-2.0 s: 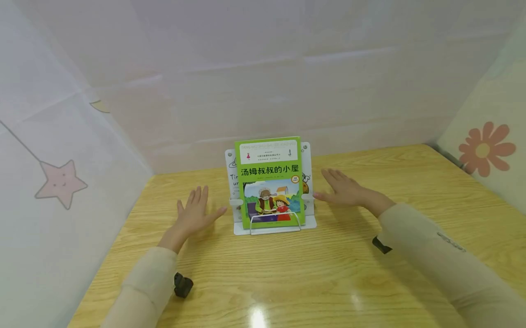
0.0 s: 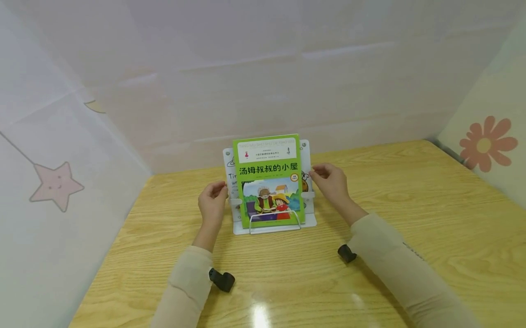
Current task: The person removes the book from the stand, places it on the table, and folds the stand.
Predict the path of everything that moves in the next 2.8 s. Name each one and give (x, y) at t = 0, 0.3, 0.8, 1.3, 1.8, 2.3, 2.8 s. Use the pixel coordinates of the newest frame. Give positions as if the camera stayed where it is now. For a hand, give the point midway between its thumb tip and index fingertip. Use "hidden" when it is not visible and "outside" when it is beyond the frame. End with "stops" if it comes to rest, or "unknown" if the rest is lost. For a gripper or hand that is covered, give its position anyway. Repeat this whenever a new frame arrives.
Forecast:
left hand: (230, 185) (231, 186) (238, 184) stops
right hand: (317, 171) (317, 171) (308, 177) (306, 177) stops

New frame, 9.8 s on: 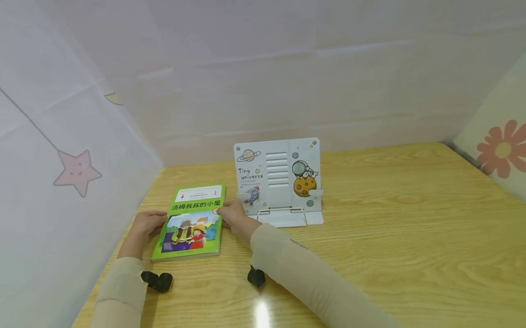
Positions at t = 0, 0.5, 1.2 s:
left hand: (169, 217) (165, 208) (183, 188)
right hand: (223, 209) (220, 202) (229, 184)

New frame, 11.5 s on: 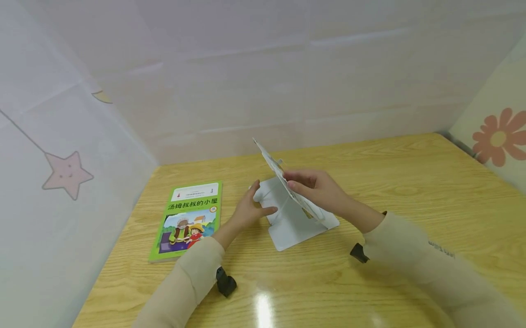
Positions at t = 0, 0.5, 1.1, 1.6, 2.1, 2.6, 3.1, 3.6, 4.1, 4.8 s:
white folding book stand with space cartoons: (292, 198) (291, 198) (290, 197) (290, 197) (291, 197) (295, 196) (300, 193) stops
left hand: (272, 194) (278, 202) (278, 206) stops
right hand: (291, 180) (295, 194) (300, 201) (302, 203) (305, 202) (318, 195) (333, 186) (344, 181) stops

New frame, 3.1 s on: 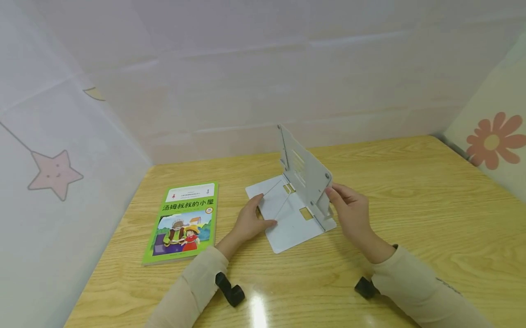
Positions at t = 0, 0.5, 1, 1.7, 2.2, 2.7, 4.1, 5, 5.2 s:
white folding book stand with space cartoons: (298, 194) (301, 192) (301, 193) (301, 193) (301, 193) (301, 193) (292, 198) (285, 198) (282, 198)
right hand: (332, 188) (343, 182) (345, 182) (345, 182) (345, 182) (344, 183) (309, 201) (285, 221) (281, 225)

